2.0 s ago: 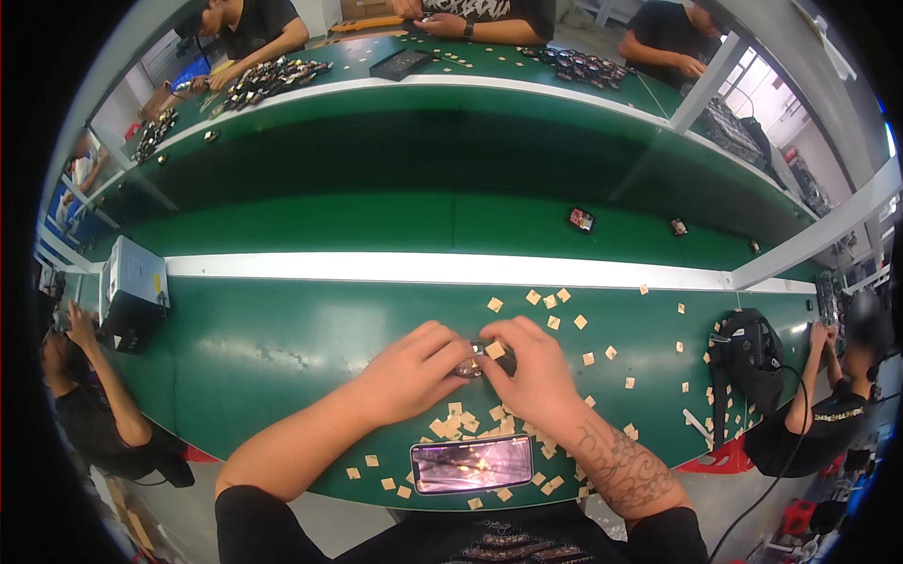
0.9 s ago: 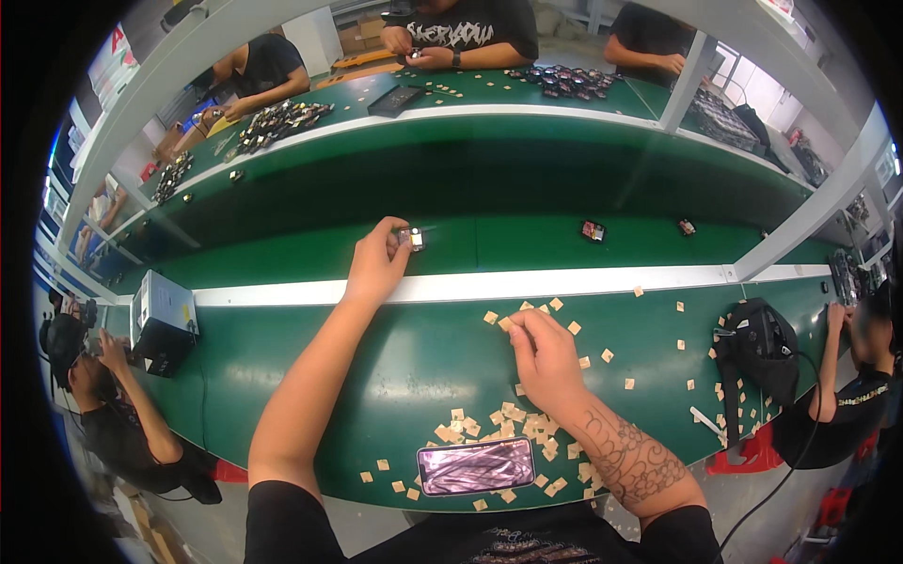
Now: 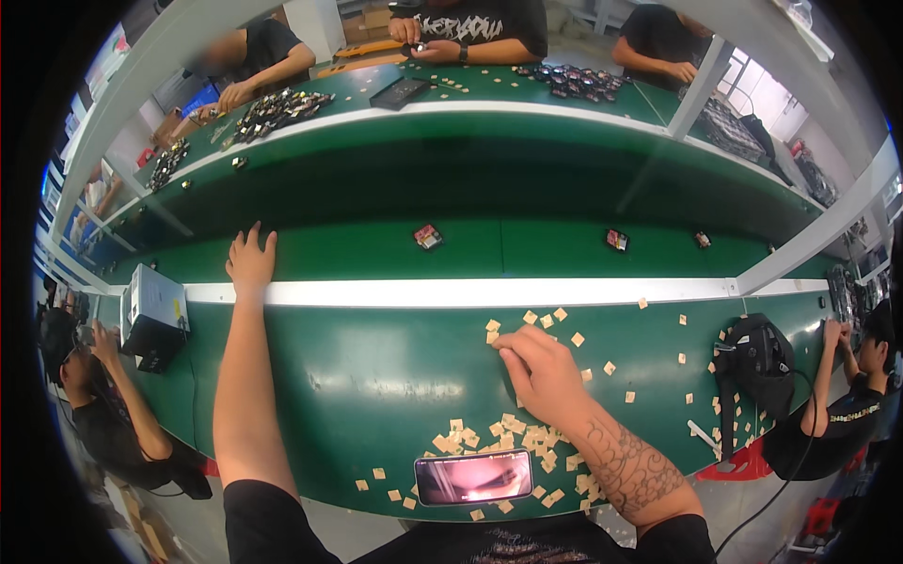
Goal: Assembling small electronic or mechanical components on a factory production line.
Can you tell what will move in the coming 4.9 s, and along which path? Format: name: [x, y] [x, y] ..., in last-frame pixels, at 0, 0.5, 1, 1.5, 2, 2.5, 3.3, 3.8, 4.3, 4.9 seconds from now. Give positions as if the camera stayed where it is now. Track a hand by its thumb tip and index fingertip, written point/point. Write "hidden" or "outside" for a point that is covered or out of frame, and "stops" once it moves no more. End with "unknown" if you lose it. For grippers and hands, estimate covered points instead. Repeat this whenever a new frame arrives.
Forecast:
metal tweezers: [511, 352] [511, 360] [514, 364] [514, 366] [501, 360] stops

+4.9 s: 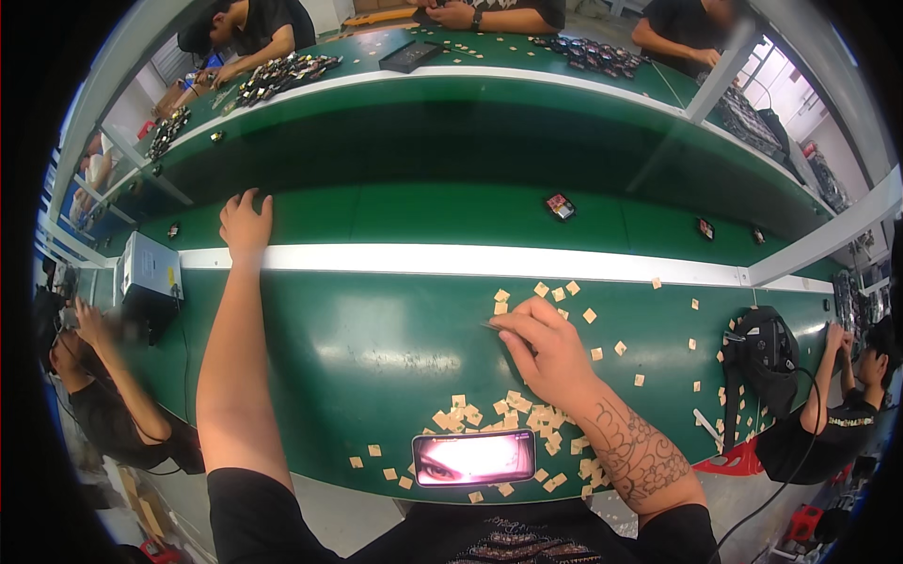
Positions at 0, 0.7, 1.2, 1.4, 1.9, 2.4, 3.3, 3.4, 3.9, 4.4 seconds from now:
small black electronic module: [174, 230] [174, 230] [174, 230] [174, 230] [174, 230] [174, 230] [174, 230] [174, 230] [174, 230] [215, 204]
metal tweezers: [501, 330] [506, 335] [488, 331] [495, 330] [535, 321] [521, 325] [520, 315] [520, 316] [540, 292] [537, 298]
left hand: [267, 200]/[254, 189] [290, 200]/[270, 184] [271, 196]/[254, 183] [274, 198]/[258, 185] [272, 195]/[257, 184] [273, 196]/[258, 185] [274, 197]/[260, 186] [274, 197]/[261, 186] [271, 198]/[257, 185] [213, 212]/[202, 206]

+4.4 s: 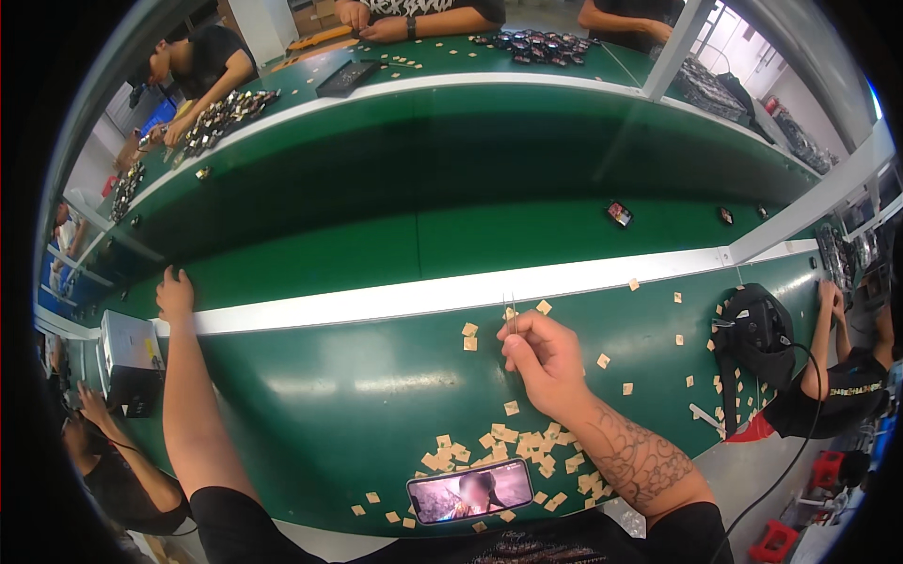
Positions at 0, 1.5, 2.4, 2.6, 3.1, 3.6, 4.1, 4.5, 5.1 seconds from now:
small black electronic module: [175, 274] [448, 391] [451, 396] [439, 399] [447, 394] [453, 401] stops
metal tweezers: [509, 324] [486, 389] [481, 391] [475, 395] [483, 391] [489, 384] [499, 384] [504, 383] [486, 393]
tan square of backing paper: hidden [462, 389] [461, 399] [453, 401] [463, 389] [473, 377] [475, 386] [482, 389] [466, 395]
left hand: [181, 271]/[169, 266] [451, 407]/[457, 352] [455, 417]/[463, 359] [446, 420]/[448, 362] [452, 413]/[454, 355] [459, 422]/[464, 379] [453, 421]/[456, 402] stops
right hand: [503, 338]/[499, 338] [492, 395]/[496, 387] [481, 396]/[474, 387] [466, 400]/[460, 389] [482, 394]/[478, 387] [463, 391]/[463, 370] [483, 394]/[473, 379] [489, 394]/[471, 379] [480, 397]/[466, 383]

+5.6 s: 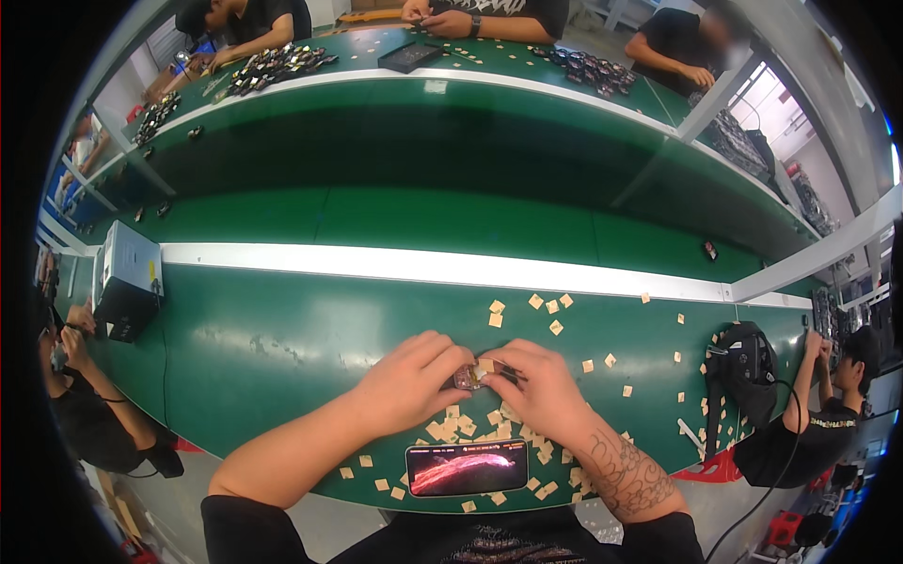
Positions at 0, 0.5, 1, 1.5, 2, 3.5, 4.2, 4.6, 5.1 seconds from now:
small black electronic module: [468, 376] [467, 376] [467, 376] [467, 376] [466, 376] [449, 219] [466, 221] [472, 228] [486, 226]
metal tweezers: [508, 372] [503, 372] [498, 372] [495, 374] [491, 370] [538, 338] [519, 342] [504, 342] [512, 341]
left hand: [464, 397]/[467, 365] [464, 397]/[467, 363] [463, 395]/[467, 362] [463, 395]/[465, 363] [465, 398]/[466, 364] [435, 231]/[430, 207] [445, 247]/[462, 222] [445, 251]/[471, 224] [448, 250]/[491, 228]
right hand: [484, 379]/[481, 358] [489, 377]/[485, 361] [486, 378]/[484, 361] [485, 382]/[485, 362] [481, 375]/[479, 365] [518, 325]/[518, 321] [510, 334]/[504, 329] [505, 345]/[500, 334] [509, 342]/[505, 331]

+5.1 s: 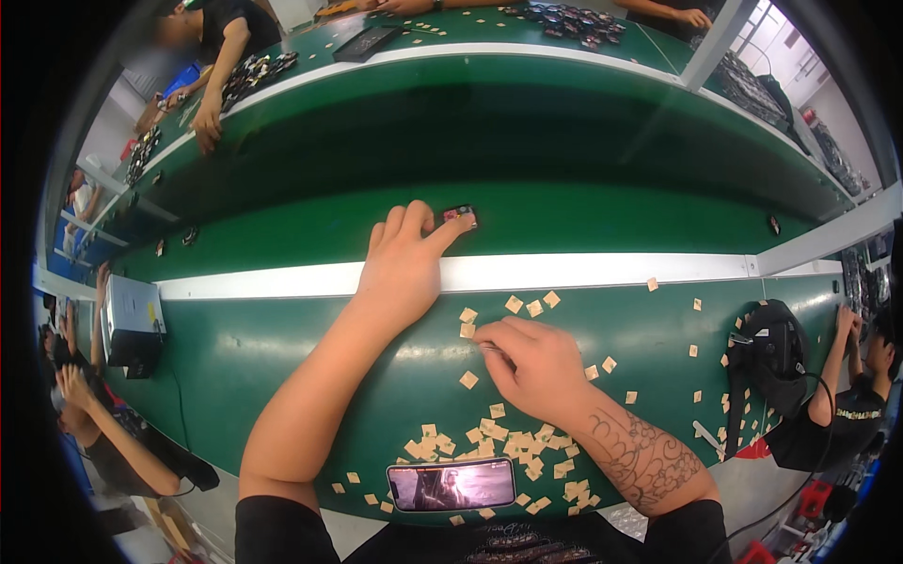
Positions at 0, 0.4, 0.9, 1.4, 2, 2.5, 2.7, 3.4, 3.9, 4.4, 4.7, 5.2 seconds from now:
small black electronic module: [460, 217] [483, 214] [654, 223] stops
metal tweezers: [492, 350] [505, 343] [515, 346] hidden hidden hidden hidden [500, 346] [502, 348] [503, 350] hidden hidden
left hand: [418, 251]/[463, 220] [427, 256]/[467, 223] [485, 339]/[516, 274] outside unknown
right hand: [489, 350]/[483, 339] [494, 344]/[487, 330] [488, 340]/[483, 322] [497, 335]/[494, 321] [493, 346]/[488, 333] [493, 346]/[491, 334] [497, 345]/[495, 334] [485, 348]/[479, 333] [495, 349]/[491, 340] [493, 353]/[487, 343] [500, 354]/[496, 343] [502, 352]/[496, 341]

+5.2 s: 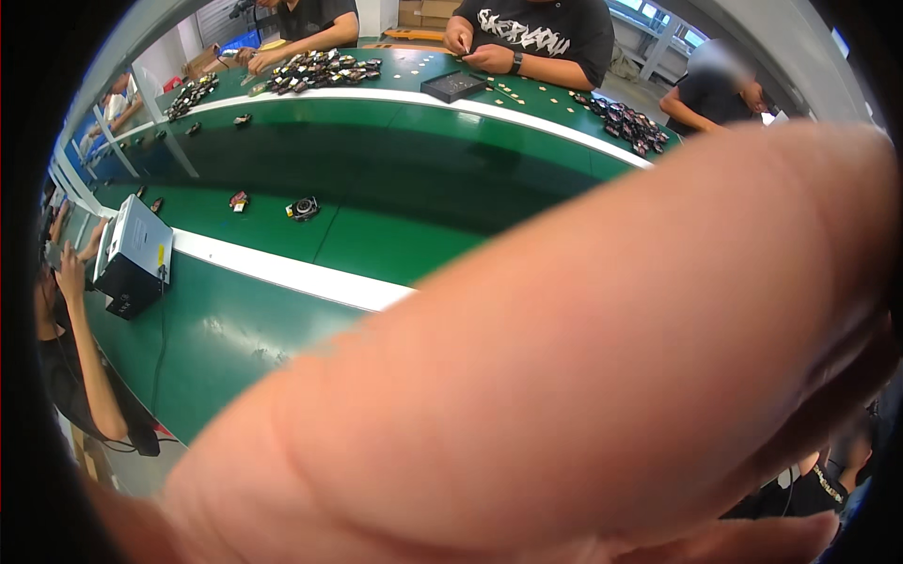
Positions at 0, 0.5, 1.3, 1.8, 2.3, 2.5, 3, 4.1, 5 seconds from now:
small black electronic module: [302, 209] [302, 209] [302, 209] [302, 209] [351, 198] [418, 240] [518, 406] [487, 420] [503, 423]
metal tweezers: hidden hidden [528, 405] [528, 396] [529, 388] [532, 389] [541, 392] [536, 407] [521, 412]
left hand: [64, 335]/[195, 189] [72, 331]/[233, 247] unknown
right hand: [530, 399]/[528, 389] [520, 397]/[518, 386] [512, 407]/[509, 398] [520, 393]/[517, 387] [518, 385]/[516, 379] [525, 388]/[522, 382] [533, 388]/[524, 376] [518, 410]/[521, 392] [506, 415]/[504, 399]

